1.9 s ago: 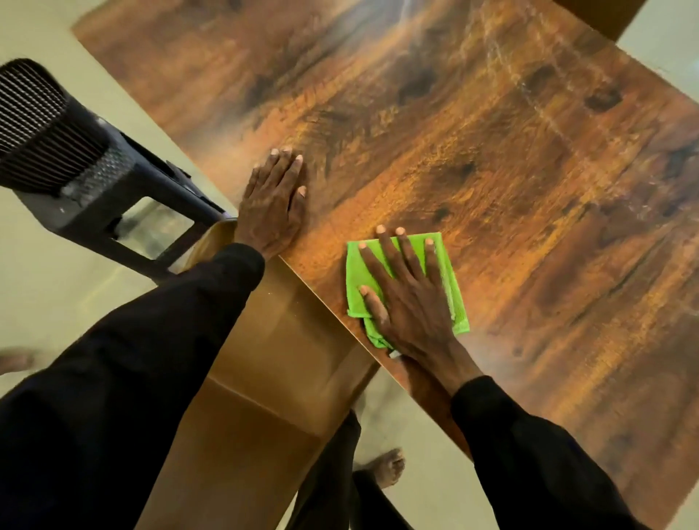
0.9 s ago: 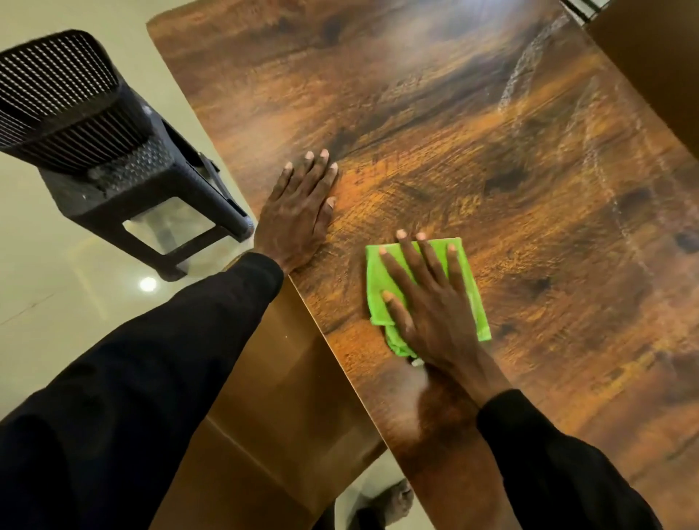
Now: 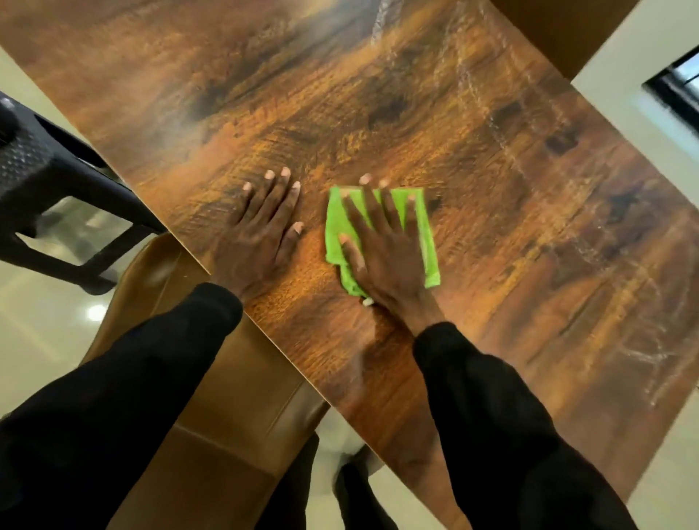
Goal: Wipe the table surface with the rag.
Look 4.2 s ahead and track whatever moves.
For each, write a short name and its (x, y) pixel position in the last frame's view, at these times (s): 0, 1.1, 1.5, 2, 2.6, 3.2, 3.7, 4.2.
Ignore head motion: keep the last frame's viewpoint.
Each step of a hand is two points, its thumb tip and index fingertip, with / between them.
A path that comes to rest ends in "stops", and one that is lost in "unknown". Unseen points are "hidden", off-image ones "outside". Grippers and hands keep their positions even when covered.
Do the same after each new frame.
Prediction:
green rag: (380, 240) (444, 381) (485, 415) (555, 483) (554, 468) (580, 477) (601, 416) (557, 347)
left hand: (296, 222)/(290, 181) (383, 333)/(389, 291) (386, 344)/(397, 305) (387, 344)/(400, 307) (393, 344)/(400, 305) (452, 422)/(444, 383) (473, 418)/(446, 379) (454, 397)/(434, 364)
right hand: (344, 246)/(348, 203) (408, 366)/(422, 321) (454, 398)/(473, 353) (527, 455)/(543, 410) (516, 442)/(528, 397) (541, 465)/(546, 417) (572, 412)/(568, 365) (520, 345)/(513, 301)

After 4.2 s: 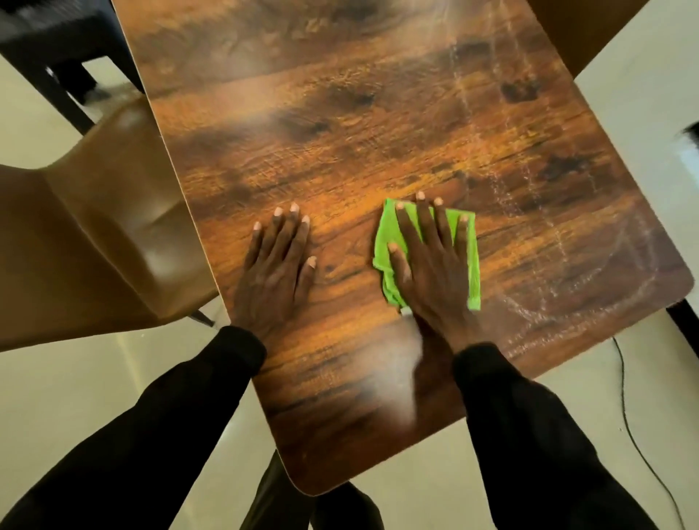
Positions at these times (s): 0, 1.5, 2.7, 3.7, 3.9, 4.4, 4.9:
green rag: (427, 256) (377, 90) (384, 221) (427, 336) (477, 311) (470, 339) (498, 352)
left hand: (304, 256)/(295, 215) (283, 138)/(267, 103) (294, 220)/(288, 183) (316, 293)/(302, 256) (319, 300)/(303, 263) (321, 304)/(304, 267) (357, 322)/(331, 284)
right hand: (390, 239)/(399, 199) (348, 85)/(347, 49) (352, 226)/(343, 185) (393, 345)/(382, 299) (443, 305)/(441, 261) (428, 332)/(423, 287) (462, 345)/(456, 302)

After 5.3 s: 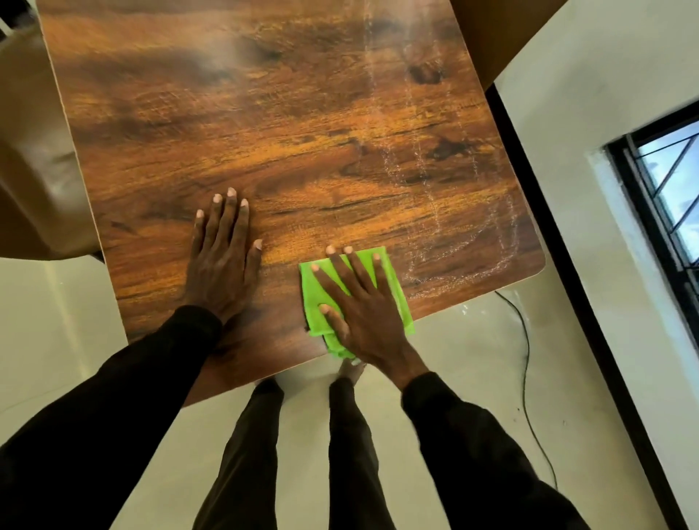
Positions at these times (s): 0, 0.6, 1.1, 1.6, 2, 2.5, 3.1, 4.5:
green rag: (354, 301) (395, 267) (389, 266) (380, 216) (338, 178) (329, 126) (346, 120) (351, 233)
left hand: (251, 241)/(235, 203) (275, 227)/(259, 189) (275, 225)/(259, 187) (265, 205)/(248, 168) (248, 137)/(233, 102) (239, 95)/(224, 59) (238, 93)/(224, 58) (263, 262)/(246, 228)
right hand: (326, 301)/(323, 262) (364, 264)/(360, 227) (357, 259)/(350, 221) (349, 219)/(338, 183) (312, 183)/(300, 148) (307, 129)/(296, 95) (317, 112)/(309, 78) (319, 244)/(312, 204)

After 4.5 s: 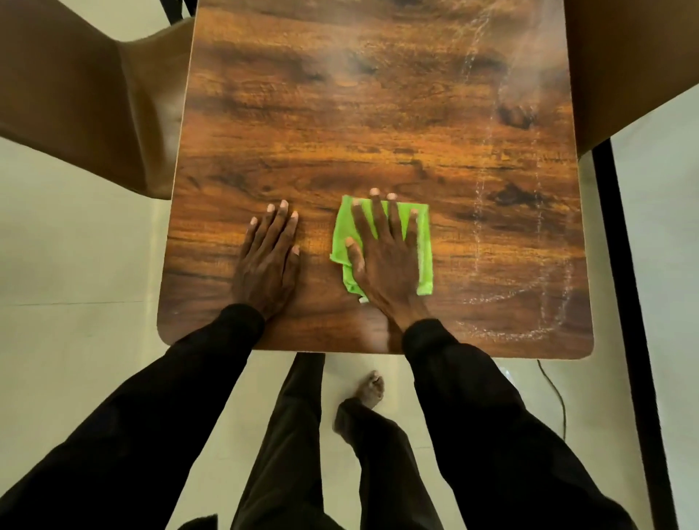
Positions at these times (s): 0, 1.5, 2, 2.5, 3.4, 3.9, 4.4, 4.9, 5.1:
green rag: (382, 247) (462, 276) (488, 278) (519, 276) (551, 313) (550, 316) (523, 315) (498, 309) (490, 265)
left hand: (292, 247)/(288, 212) (359, 272)/(350, 238) (366, 274)/(356, 239) (392, 278)/(377, 244) (392, 276)/(376, 243) (392, 276)/(377, 242) (391, 277)/(372, 247) (385, 277)/(368, 253) (381, 278)/(366, 255)
right hand: (347, 247)/(355, 209) (436, 264)/(448, 228) (456, 270)/(464, 233) (493, 266)/(501, 230) (517, 303)/(513, 266) (516, 315)/(505, 278) (498, 322)/(477, 287) (478, 330)/(449, 303) (465, 273)/(446, 239)

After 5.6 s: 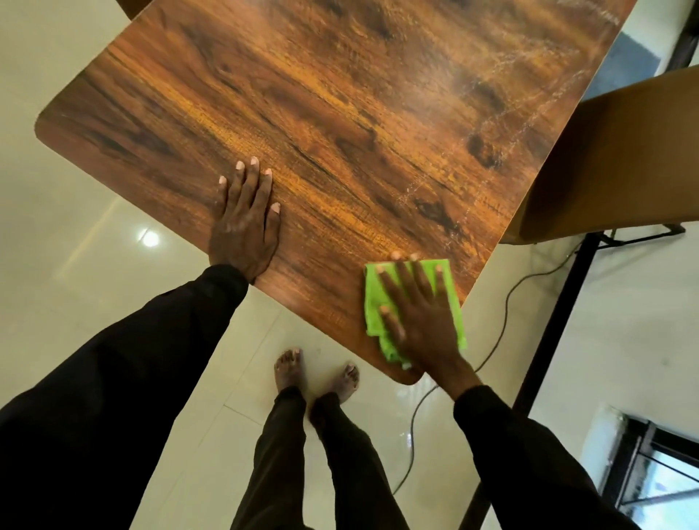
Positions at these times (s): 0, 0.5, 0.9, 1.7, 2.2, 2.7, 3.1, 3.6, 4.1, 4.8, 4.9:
green rag: (413, 310) (420, 324) (387, 331) (446, 255) (448, 245) (427, 231) (421, 177) (459, 162) (475, 133) (456, 148) (477, 177)
left hand: (270, 203)/(258, 170) (284, 209)/(263, 174) (291, 217)/(267, 186) (289, 216)/(269, 186) (287, 215)/(267, 184) (287, 215)/(267, 182) (304, 209)/(282, 177) (352, 187)/(328, 159) (356, 183)/(331, 157) (369, 183)/(342, 159) (368, 183)/(340, 159)
right hand: (384, 293)/(387, 256) (391, 326)/(383, 288) (358, 344)/(345, 304) (417, 254)/(409, 218) (420, 243)/(408, 209) (402, 242)/(383, 210) (394, 177)/(390, 139) (429, 166)/(427, 130) (451, 132)/(446, 99) (436, 166)/(417, 134) (456, 192)/(434, 164)

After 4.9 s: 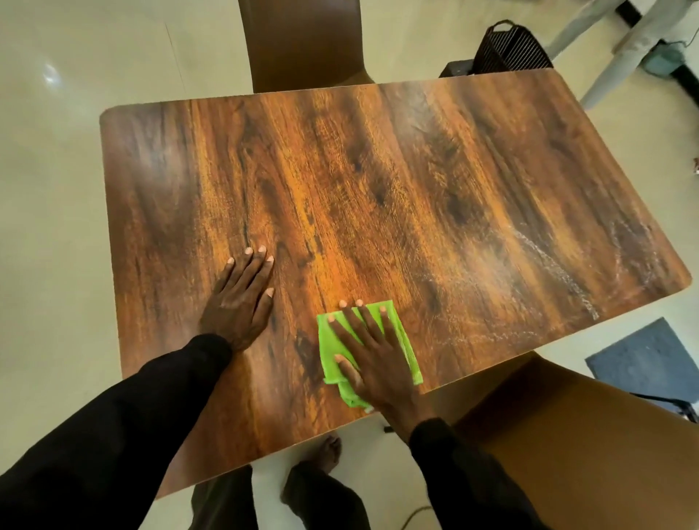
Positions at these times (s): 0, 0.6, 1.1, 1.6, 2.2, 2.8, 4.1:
green rag: (367, 352) (378, 351) (374, 334) (360, 286) (340, 285) (319, 315) (459, 331)
left hand: (266, 289)/(264, 257) (302, 279)/(304, 249) (304, 280)/(308, 250) (278, 253)/(276, 222) (259, 237)/(258, 208) (256, 236)/(259, 208) (370, 263)/(371, 236)
right hand: (341, 351)/(339, 314) (352, 341)/(358, 307) (353, 328)/(358, 294) (334, 284)/(338, 253) (314, 284)/(315, 251) (292, 313)/(292, 279) (437, 312)/(443, 281)

